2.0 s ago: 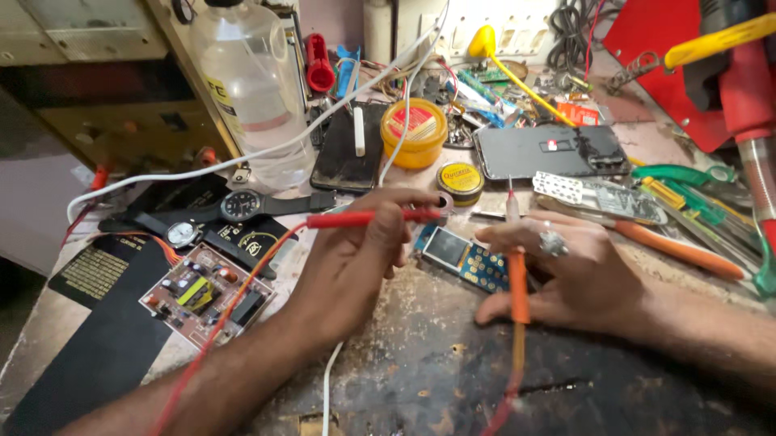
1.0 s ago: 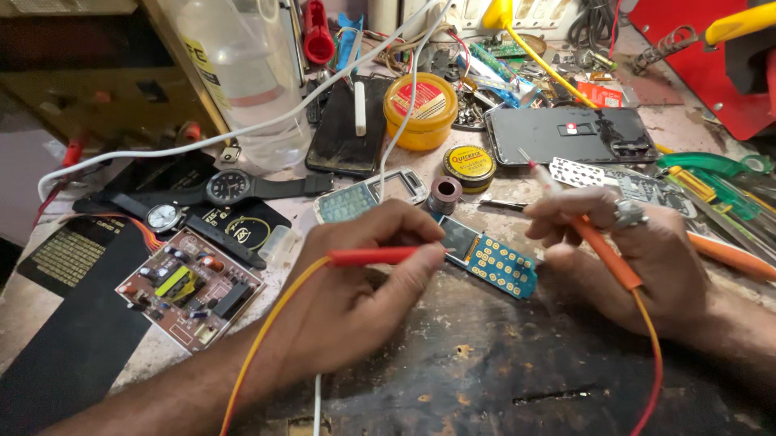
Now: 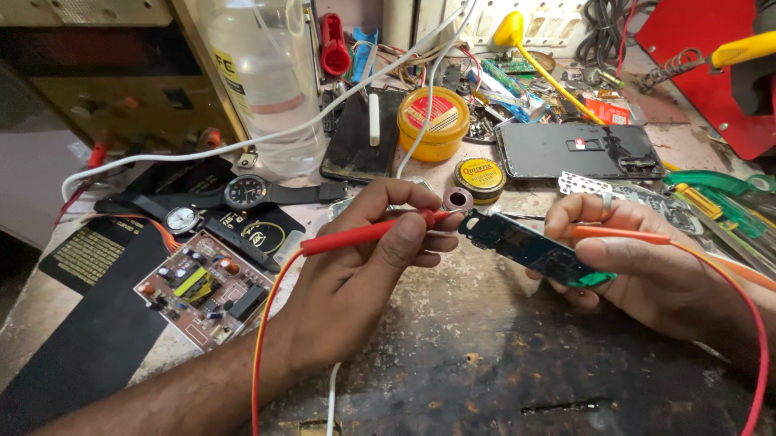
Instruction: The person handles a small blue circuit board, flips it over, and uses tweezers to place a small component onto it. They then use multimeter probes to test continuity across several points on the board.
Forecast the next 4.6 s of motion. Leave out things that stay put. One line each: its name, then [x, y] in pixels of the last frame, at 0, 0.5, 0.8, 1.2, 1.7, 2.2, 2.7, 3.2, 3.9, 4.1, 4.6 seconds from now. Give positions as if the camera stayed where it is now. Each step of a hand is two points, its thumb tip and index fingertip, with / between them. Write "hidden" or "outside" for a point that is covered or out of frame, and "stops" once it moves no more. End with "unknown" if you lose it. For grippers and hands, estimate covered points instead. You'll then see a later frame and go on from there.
blue phone circuit board with screen: [533, 251] [528, 253] [510, 258] [506, 264] [520, 244] [510, 253] [494, 303] [488, 309] [488, 306] [487, 308] [478, 307]
red test probe: [370, 233] [374, 236] [394, 264] [368, 258] [370, 261] [367, 255] [385, 224] [381, 217] [368, 209] [379, 221] [395, 217]
orange test probe with LED tip: [612, 235] [606, 236] [582, 249] [588, 259] [610, 249] [600, 263] [554, 295] [550, 305] [578, 295] [571, 308] [540, 291]
left hand: [415, 216]/[436, 208] [422, 218]/[434, 209] [445, 265]/[444, 252] [419, 249]/[419, 234] [432, 247]/[438, 240] [422, 243]/[429, 239] [436, 242]/[434, 250] [417, 226]/[422, 241] [405, 223]/[402, 227] [411, 234]/[412, 240] [431, 225]/[438, 221]
right hand: [583, 248]/[551, 241] [577, 264]/[560, 235] [537, 294]/[544, 246] [534, 303]/[547, 240] [538, 282]/[582, 229] [536, 292]/[568, 240] [526, 349]/[525, 277] [514, 354]/[516, 291] [535, 326]/[533, 278] [538, 331]/[522, 292] [525, 310]/[516, 290]

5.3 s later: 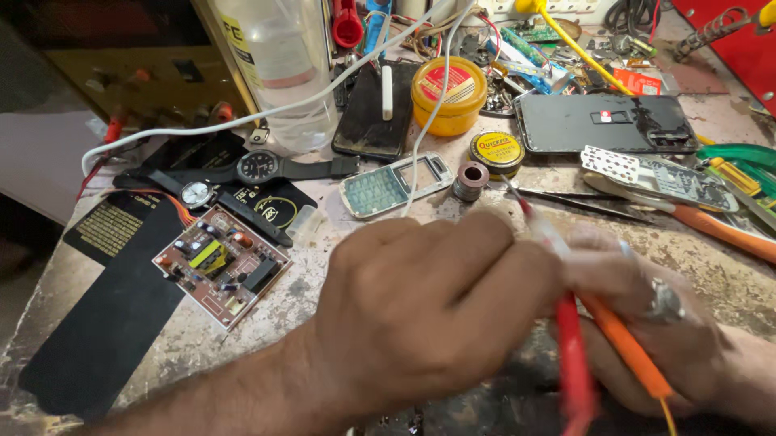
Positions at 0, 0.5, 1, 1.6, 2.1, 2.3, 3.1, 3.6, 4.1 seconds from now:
blue phone circuit board with screen: [490, 283] [488, 285] [487, 291] [517, 247] [516, 250] [516, 250] [516, 250] [518, 255] [518, 256]
red test probe: [572, 345] [711, 230] [566, 290] [629, 246] [768, 109] [720, 215] [695, 281] [689, 290] [682, 271]
orange test probe with LED tip: [606, 321] [356, 177] [382, 197] [423, 247] [382, 233] [384, 229] [423, 277] stops
left hand: [537, 290]/[538, 260] [443, 151]/[430, 136] [444, 180]/[458, 165] [478, 260]/[470, 238] [453, 230]/[446, 213] [459, 231]/[462, 217] [480, 283]/[461, 254] [486, 292]/[468, 268] [484, 293]/[467, 267]
right hand: [560, 341]/[536, 263] [577, 248]/[578, 202] [540, 297]/[506, 275] [568, 276]/[569, 215] outside/[707, 99] [668, 214]/[639, 175] [618, 283]/[619, 271] [623, 292]/[624, 280] [615, 286]/[615, 281]

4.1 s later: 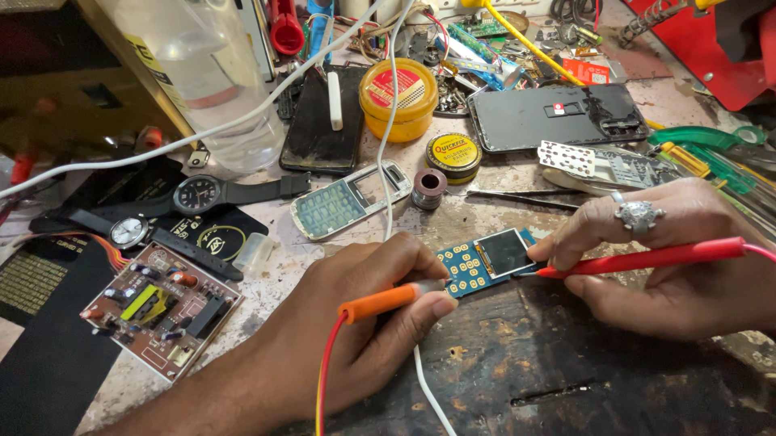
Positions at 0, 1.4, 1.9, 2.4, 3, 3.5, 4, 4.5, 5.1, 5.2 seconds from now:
red test probe: [643, 259] hidden outside [696, 400] outside [627, 253] [626, 235] [650, 297] [573, 289] [560, 279]
orange test probe with LED tip: [390, 299] hidden hidden hidden [167, 352] [390, 270] [385, 294] [378, 269] [364, 228] [365, 229]
left hand: [450, 306]/[431, 279] [362, 408]/[368, 414] outside [224, 380]/[284, 373] [233, 311]/[331, 256] [460, 260]/[456, 220] [438, 301]/[442, 262] [427, 286]/[434, 242] [416, 243]/[424, 247] [416, 242]/[420, 238]
right hand: [581, 280]/[580, 275] outside outside outside [764, 337]/[736, 283] [576, 255]/[561, 236] [574, 251]/[554, 243] [572, 297]/[563, 277] [532, 296]/[527, 251] [517, 292]/[516, 241]

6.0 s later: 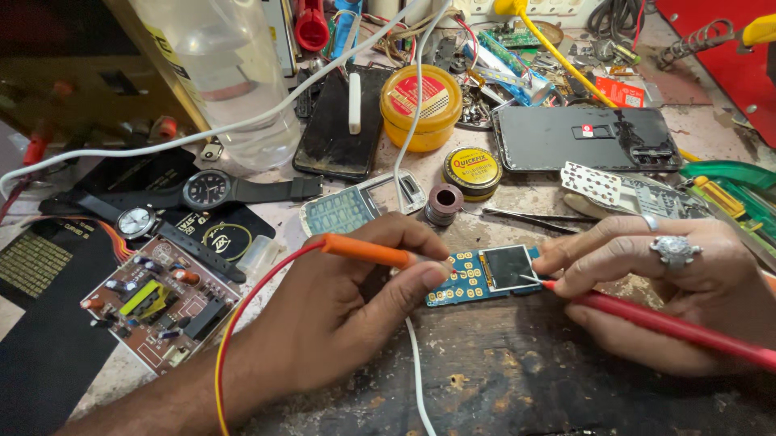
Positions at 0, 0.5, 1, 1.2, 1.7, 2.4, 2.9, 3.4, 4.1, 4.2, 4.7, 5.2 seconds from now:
red test probe: [661, 323] [668, 291] [667, 298] [668, 302] [671, 295] [667, 302] [662, 316] [658, 333] stops
orange test probe with LED tip: [384, 254] [392, 257] [394, 264] [396, 261] [402, 259] [396, 255] [401, 252] [409, 236] [404, 218] stops
left hand: [432, 278]/[431, 267] [442, 281]/[437, 271] [444, 285]/[439, 278] [444, 286]/[439, 275] [450, 283]/[445, 271] [449, 278]/[446, 264] [453, 270]/[439, 245] [458, 260]/[445, 243] [443, 249]/[424, 223] stops
right hand: [585, 309]/[575, 290] [571, 309]/[560, 288] [572, 307]/[562, 289] [575, 305]/[564, 290] [573, 301]/[563, 289] [568, 303]/[564, 294] [563, 310]/[553, 296] [551, 310]/[544, 299] stops

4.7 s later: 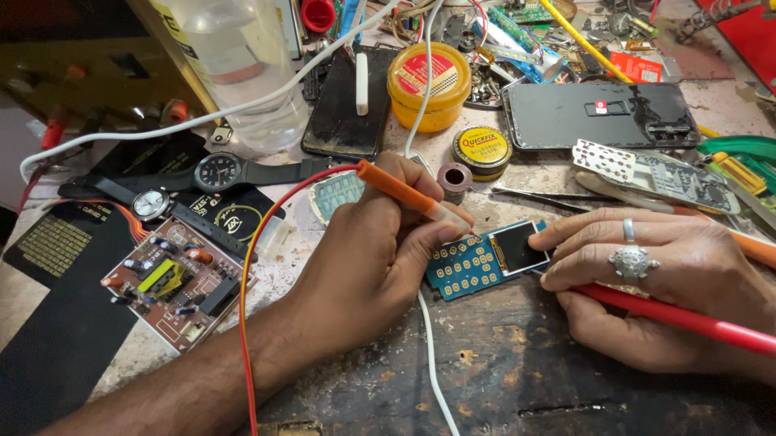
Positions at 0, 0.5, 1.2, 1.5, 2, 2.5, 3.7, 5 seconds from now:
red test probe: [669, 315] [670, 315] [672, 302] [674, 290] [675, 277] [681, 274] [680, 279] [677, 282]
right hand: [564, 295]/[557, 281] [564, 294]/[557, 282] [572, 290]/[565, 277] [573, 280]/[570, 272] [580, 276]/[572, 268] [584, 275]/[581, 271] [580, 278]/[576, 269] [579, 281]/[572, 271]

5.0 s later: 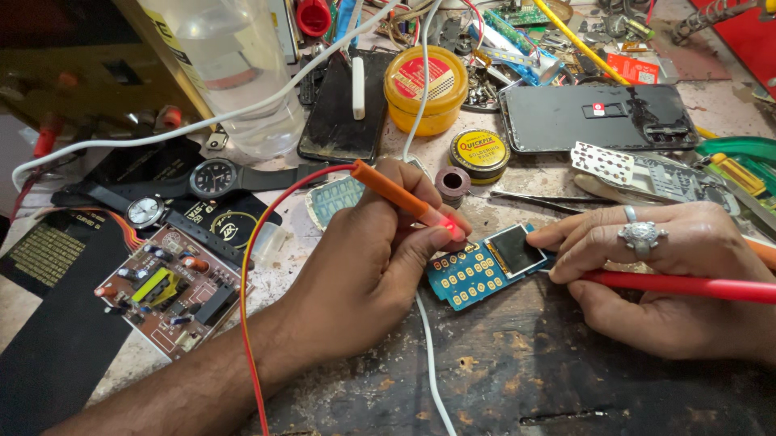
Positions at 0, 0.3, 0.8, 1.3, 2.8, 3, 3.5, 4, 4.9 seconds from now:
left hand: [441, 232]/[429, 213] [439, 229]/[432, 203] [438, 226]/[430, 205] [438, 228]/[430, 201] [430, 230]/[430, 201] [432, 229]/[429, 219] [444, 235]/[441, 201] stops

